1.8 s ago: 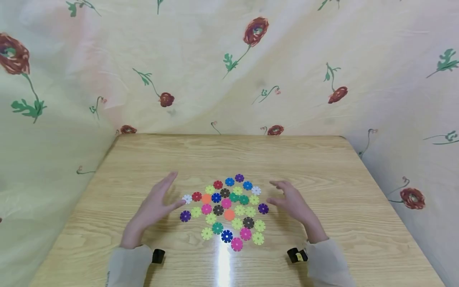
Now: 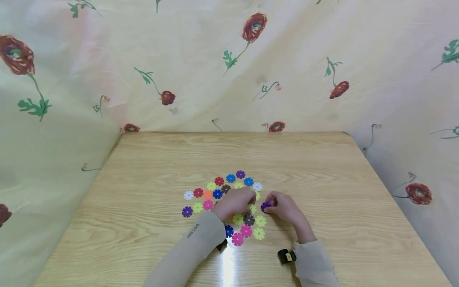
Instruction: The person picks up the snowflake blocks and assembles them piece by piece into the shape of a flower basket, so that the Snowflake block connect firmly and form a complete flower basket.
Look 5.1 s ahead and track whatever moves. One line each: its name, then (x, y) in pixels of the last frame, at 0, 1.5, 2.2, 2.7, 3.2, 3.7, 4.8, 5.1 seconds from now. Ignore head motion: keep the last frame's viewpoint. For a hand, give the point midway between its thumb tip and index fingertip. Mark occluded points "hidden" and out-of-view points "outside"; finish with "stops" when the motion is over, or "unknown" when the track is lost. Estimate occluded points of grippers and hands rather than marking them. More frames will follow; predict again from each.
purple snowflake block: (265, 206) (240, 172) (237, 169) (237, 169) (237, 170) (237, 171) stops
yellow snowflake block: (252, 209) (227, 173) stops
left hand: (260, 210) (237, 171) (235, 168) (235, 170) (237, 170) (237, 171) (237, 176) (237, 180)
right hand: (273, 207) (247, 171) (245, 169) (243, 170) (244, 171) (244, 173) stops

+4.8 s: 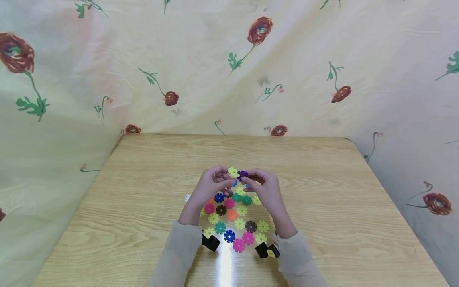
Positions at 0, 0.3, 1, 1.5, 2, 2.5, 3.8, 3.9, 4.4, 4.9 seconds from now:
purple snowflake block: (242, 175) (242, 176) (222, 177) (221, 187) (226, 187) (226, 189) (226, 193) (226, 194) (225, 193) (226, 190)
yellow snowflake block: (233, 172) (232, 173) (213, 173) (215, 178) (222, 178) (223, 179) (228, 184) (228, 184) (227, 183) (223, 181)
yellow snowflake block: (240, 190) (240, 190) (240, 190) (239, 187) (233, 179) (233, 181) (234, 187) (234, 187) (232, 186) (230, 182)
left hand: (241, 178) (241, 182) (224, 180) (225, 186) (230, 186) stops
right hand: (250, 176) (249, 177) (252, 188) (247, 190) (241, 178) (242, 181) (242, 189) (241, 189) (238, 189) (244, 190)

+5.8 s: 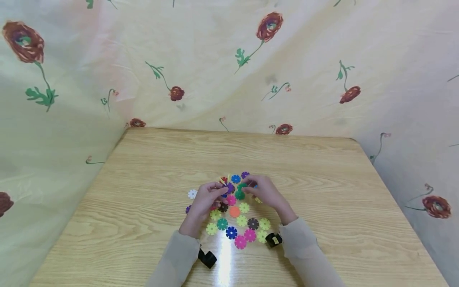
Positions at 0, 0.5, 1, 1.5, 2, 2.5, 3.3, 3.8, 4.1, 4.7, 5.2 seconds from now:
green snowflake block: (242, 187) (240, 183) (241, 186) (237, 180) (233, 176) (234, 177) (237, 183) (234, 179) (233, 177) (230, 173) (230, 172)
yellow snowflake block: (244, 207) (244, 207) (244, 207) (244, 205) (244, 204) (241, 182) (242, 188) (238, 182) (238, 180) (236, 175) (237, 174)
green snowflake block: (240, 195) (240, 195) (240, 195) (240, 195) (240, 195) (240, 195) (240, 195) (240, 195) (241, 195) (240, 181) (240, 181)
right hand: (249, 189) (245, 185) (245, 189) (250, 202) (252, 202) (249, 182) (247, 188) (248, 190) (249, 197) (249, 184) (248, 183)

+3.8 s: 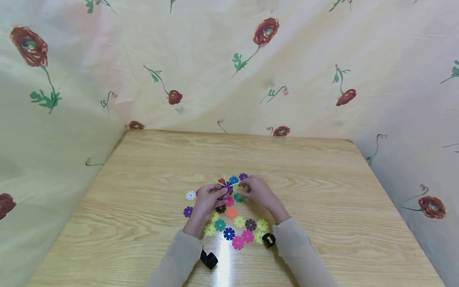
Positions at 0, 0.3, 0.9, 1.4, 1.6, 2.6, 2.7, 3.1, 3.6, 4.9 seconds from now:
purple snowflake block: (228, 188) (228, 187) (228, 184) (228, 183) (229, 181) (233, 181) (233, 181) (235, 181) (239, 192) (231, 194)
yellow snowflake block: (220, 184) (220, 183) (220, 182) (220, 181) (221, 181) (224, 182) (224, 180) (226, 180) hidden (224, 201)
yellow snowflake block: (225, 179) (223, 178) (221, 177) (222, 176) (223, 175) (227, 175) (228, 174) (230, 174) hidden (219, 189)
green snowflake block: (231, 181) (230, 179) (228, 175) (227, 174) (229, 173) (233, 174) (235, 173) (237, 173) (236, 184) (223, 188)
yellow snowflake block: (235, 184) (235, 182) (233, 178) (234, 177) (236, 177) (239, 176) (239, 176) (241, 176) (241, 184) (228, 186)
green snowflake block: (238, 197) (238, 198) (237, 184) (237, 184) (237, 184) (242, 184) (242, 184) (242, 182) (246, 187) (234, 186)
left hand: (235, 188) (232, 187) (234, 186) (235, 184) (235, 184) (240, 184) (241, 183) (243, 184) (240, 186) (237, 188)
right hand: (245, 192) (246, 199) (246, 187) (245, 186) (245, 185) (247, 184) (248, 184) (250, 184) (254, 189) (257, 221)

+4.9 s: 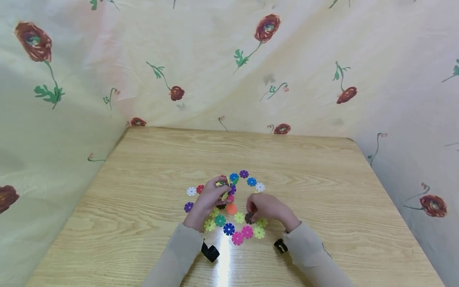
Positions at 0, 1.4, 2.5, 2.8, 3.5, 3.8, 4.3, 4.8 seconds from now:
brown snowflake block: (250, 218) (246, 187) (242, 188) (242, 190) (239, 181) stops
yellow snowflake block: (256, 196) (256, 196) (256, 196) (257, 197) (249, 187) stops
right hand: (258, 217) (250, 188) (258, 187) (264, 198) (257, 189) (254, 187) stops

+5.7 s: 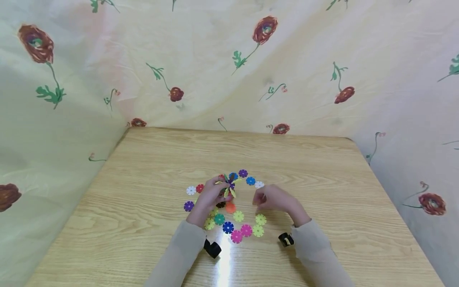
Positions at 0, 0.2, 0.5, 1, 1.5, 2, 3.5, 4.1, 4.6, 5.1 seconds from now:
purple snowflake block: (231, 185) (230, 184) (228, 184) (231, 182) (233, 183) (234, 184) (238, 180) (224, 180) (227, 181) (227, 172)
brown snowflake block: (232, 176) (231, 175) (229, 174) (229, 174) (231, 175) (233, 175) (240, 172) (224, 172) (227, 173) (229, 164)
yellow snowflake block: (237, 180) (236, 179) (234, 178) (235, 177) (238, 179) (239, 179) (245, 176) (231, 176) (233, 177) hidden
yellow snowflake block: (260, 219) (259, 219) (258, 217) (245, 186) (241, 184) (242, 185) (246, 182) (232, 183) (235, 183) hidden
yellow snowflake block: (238, 216) (238, 216) (238, 216) (238, 216) (238, 216) (238, 216) (238, 216) (238, 217) (246, 187) (242, 167)
left hand: (237, 184) (236, 183) (234, 181) (237, 183) (239, 183) (240, 183) (243, 178) (235, 179) (235, 176) (236, 168)
right hand: (263, 207) (268, 217) (268, 216) (255, 189) (249, 186) (249, 186) (254, 183) (246, 217) (254, 191) (251, 167)

